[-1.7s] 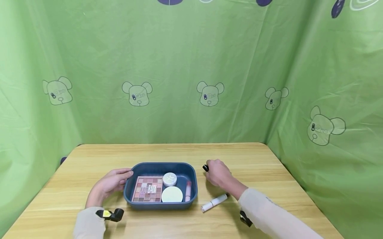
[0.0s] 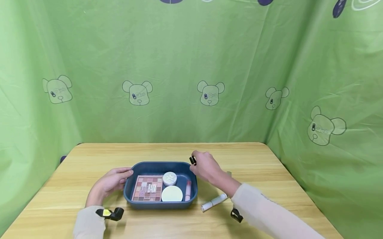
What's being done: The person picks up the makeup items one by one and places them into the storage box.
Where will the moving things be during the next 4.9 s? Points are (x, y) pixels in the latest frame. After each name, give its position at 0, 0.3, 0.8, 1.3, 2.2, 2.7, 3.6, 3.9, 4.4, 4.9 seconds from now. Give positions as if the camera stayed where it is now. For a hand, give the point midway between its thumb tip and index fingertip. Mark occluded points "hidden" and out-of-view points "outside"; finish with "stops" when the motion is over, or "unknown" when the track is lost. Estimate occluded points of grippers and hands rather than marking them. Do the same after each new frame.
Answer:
black lipstick: (193, 161) (189, 163) (184, 166) (180, 169) (177, 174) (178, 174) hidden hidden hidden (180, 182)
right hand: (202, 161) (199, 165) (194, 170) (190, 171) (188, 176) (188, 175) (189, 173) (189, 175) (189, 172) (190, 170)

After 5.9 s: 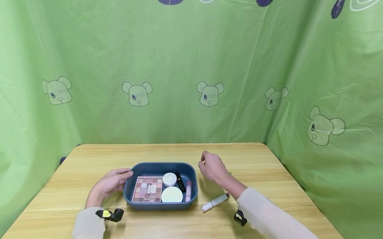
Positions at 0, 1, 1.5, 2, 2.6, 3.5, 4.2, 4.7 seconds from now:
gold lipstick: (228, 181) (228, 181) (228, 181) (227, 182) (227, 181) (227, 181) (226, 179) (221, 176)
right hand: (210, 161) (235, 166) (236, 175) (237, 178) (238, 179) (238, 178) (234, 175) (230, 174)

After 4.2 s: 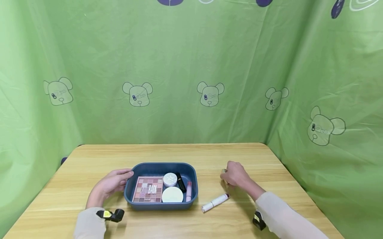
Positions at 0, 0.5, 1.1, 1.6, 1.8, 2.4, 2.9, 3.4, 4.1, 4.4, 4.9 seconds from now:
gold lipstick: (226, 179) (222, 176) (216, 174) (211, 172) (209, 171) (198, 166) (189, 167) (182, 172) (177, 181) (176, 184) (176, 188)
right hand: (235, 175) (231, 174) (226, 171) (221, 168) (218, 166) (207, 165) (199, 167) (193, 172) (188, 180) (187, 182) (187, 185)

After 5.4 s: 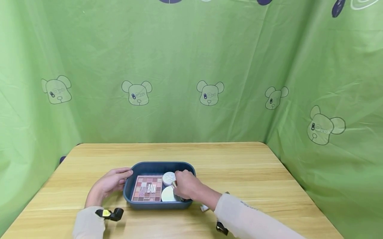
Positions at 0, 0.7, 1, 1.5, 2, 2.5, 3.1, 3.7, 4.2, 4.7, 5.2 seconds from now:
white cosmetic tube: (205, 208) (205, 208) (205, 208) (205, 208) (205, 208) (205, 208) (205, 208) (205, 208) (205, 208) (205, 208) (213, 205)
right hand: (186, 184) (185, 188) (187, 188) (186, 183) (191, 173) (199, 168) (211, 176) (216, 182) (217, 188) (222, 195) (224, 200)

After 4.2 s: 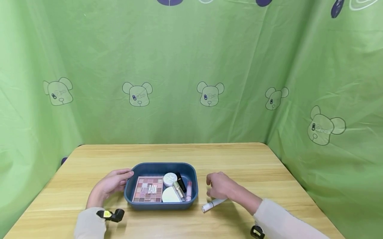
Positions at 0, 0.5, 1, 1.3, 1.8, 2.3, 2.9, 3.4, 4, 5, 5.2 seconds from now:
white cosmetic tube: (215, 202) (215, 202) (212, 205) (211, 204) (210, 204) (208, 197) (209, 191) (208, 191) (209, 192) (209, 187) (209, 185)
right hand: (217, 189) (223, 196) (225, 200) (225, 201) (224, 202) (223, 197) (222, 193) (223, 193) (222, 193) (222, 190) (222, 187)

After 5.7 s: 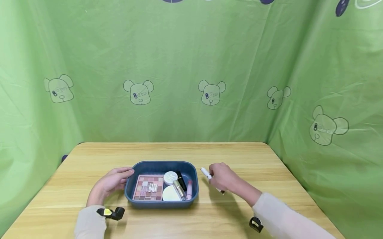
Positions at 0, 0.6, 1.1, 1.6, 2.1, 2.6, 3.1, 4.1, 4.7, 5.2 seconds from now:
white cosmetic tube: (211, 178) (203, 171) (195, 170) (183, 170) (174, 175) (168, 180) (165, 186) (164, 187) stops
right hand: (221, 179) (213, 172) (206, 171) (195, 172) (187, 177) (179, 180) (178, 186) stops

